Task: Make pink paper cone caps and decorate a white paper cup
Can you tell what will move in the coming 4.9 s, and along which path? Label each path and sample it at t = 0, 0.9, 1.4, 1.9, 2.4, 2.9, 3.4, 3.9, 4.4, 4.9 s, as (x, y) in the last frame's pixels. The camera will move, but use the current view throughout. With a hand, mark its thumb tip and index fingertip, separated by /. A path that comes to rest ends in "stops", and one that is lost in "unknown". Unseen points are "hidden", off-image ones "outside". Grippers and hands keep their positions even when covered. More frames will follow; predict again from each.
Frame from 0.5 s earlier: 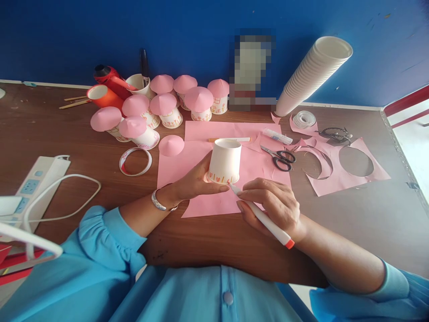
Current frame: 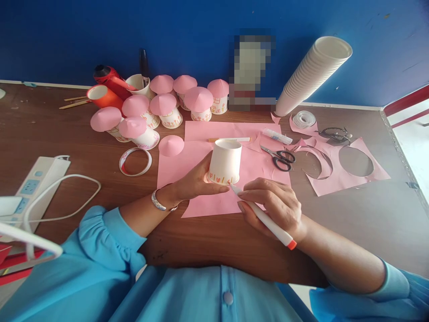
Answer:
white marker with red end: (265, 217) (265, 217) (264, 218) (273, 216) (272, 216) (263, 217) (262, 216) (264, 213) (274, 211) (270, 214)
left hand: (233, 189)/(232, 163) (234, 190)/(233, 161) (233, 191)/(233, 162) (230, 188)/(233, 160) (229, 186)/(240, 154) (231, 187)/(237, 157) (230, 187)/(235, 159) (231, 189)/(235, 156) (228, 186)/(238, 158) (230, 187)/(242, 156)
right hand: (242, 199)/(241, 201) (241, 198)/(240, 200) (242, 199)/(238, 203) (251, 197)/(248, 197) (251, 198)/(248, 199) (241, 200)/(239, 201) (239, 198)/(239, 199) (241, 198)/(239, 200) (252, 194)/(250, 197) (248, 197)/(245, 199)

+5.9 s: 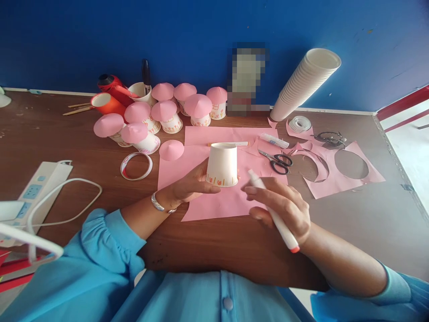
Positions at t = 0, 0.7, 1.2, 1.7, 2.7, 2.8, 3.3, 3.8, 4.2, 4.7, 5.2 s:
white marker with red end: (273, 211) (255, 178) (265, 215) (262, 218) (267, 197) (269, 205) (260, 207) stops
left hand: (227, 191)/(238, 163) (232, 194)/(234, 158) (232, 191)/(229, 159) (233, 193)/(230, 158) (230, 184)/(226, 152) (231, 184)/(226, 153) (232, 186)/(227, 155) (232, 186)/(228, 154) (232, 186)/(229, 156) (232, 187)/(228, 155) (232, 188)/(229, 152)
right hand: (250, 204)/(242, 189) (234, 189)/(244, 157) (245, 202)/(243, 198) (245, 202)/(241, 202) (250, 196)/(237, 176) (248, 194)/(238, 183) (241, 194)/(238, 193) stops

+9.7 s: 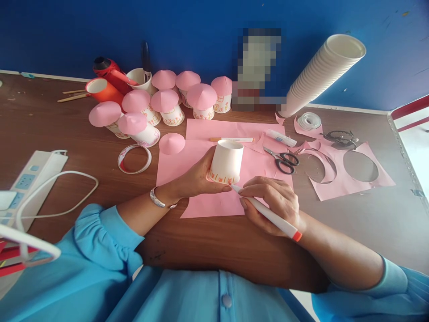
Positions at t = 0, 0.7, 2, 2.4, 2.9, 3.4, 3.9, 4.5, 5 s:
white marker with red end: (267, 213) (276, 211) (274, 212) stops
right hand: (244, 195)/(241, 199) (254, 192)/(248, 194) (250, 193)/(246, 196) stops

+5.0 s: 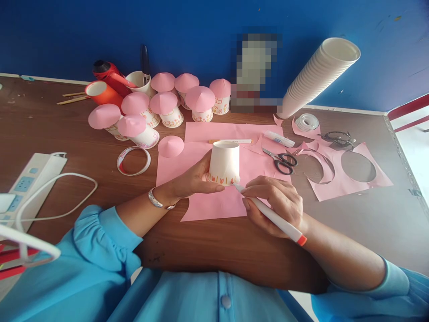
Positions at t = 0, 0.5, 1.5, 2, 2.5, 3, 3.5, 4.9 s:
white marker with red end: (271, 214) (268, 214) (259, 173) (257, 173) (270, 213) (268, 215) stops
left hand: (231, 188)/(237, 157) (230, 191)/(237, 154) (226, 194)/(239, 156) (235, 195)/(234, 151) stops
right hand: (247, 195)/(244, 199) (246, 196)/(241, 200) (232, 189)/(243, 158) (234, 188)/(246, 156) (254, 201)/(246, 191) (247, 199)/(244, 202) (245, 199)/(243, 202) (244, 199)/(240, 203)

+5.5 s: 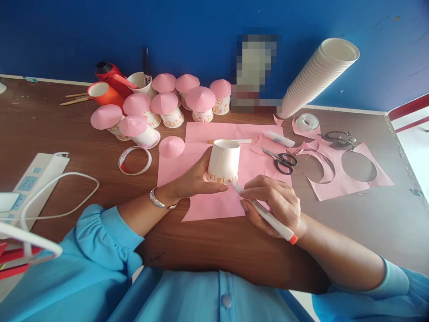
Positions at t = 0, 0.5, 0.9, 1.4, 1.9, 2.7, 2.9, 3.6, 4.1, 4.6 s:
white paper cup with drawn border: (225, 162) (224, 162) (224, 162) (224, 162) (231, 169) (228, 168) (231, 164) (228, 161) (229, 165) (223, 161)
white marker with red end: (265, 214) (265, 214) (264, 214) (265, 215) (260, 177) (260, 175) (259, 173) (263, 176) (259, 175) (275, 182)
left hand: (232, 188)/(234, 150) (232, 189)/(233, 150) (232, 190)/(233, 148) (232, 190)/(234, 152) (227, 196)/(240, 153) (227, 194)/(240, 159) (232, 199)/(238, 155) (228, 187)/(237, 155) (236, 195)/(239, 156) (230, 191)/(236, 159)
right hand: (245, 198)/(241, 201) (244, 199)/(242, 202) (243, 200)/(241, 203) (245, 201)/(242, 203) (232, 192)/(246, 158) (233, 190)/(247, 157) (233, 187)/(247, 155) (234, 190)/(251, 156) (233, 189)/(246, 156) (246, 196)/(259, 159)

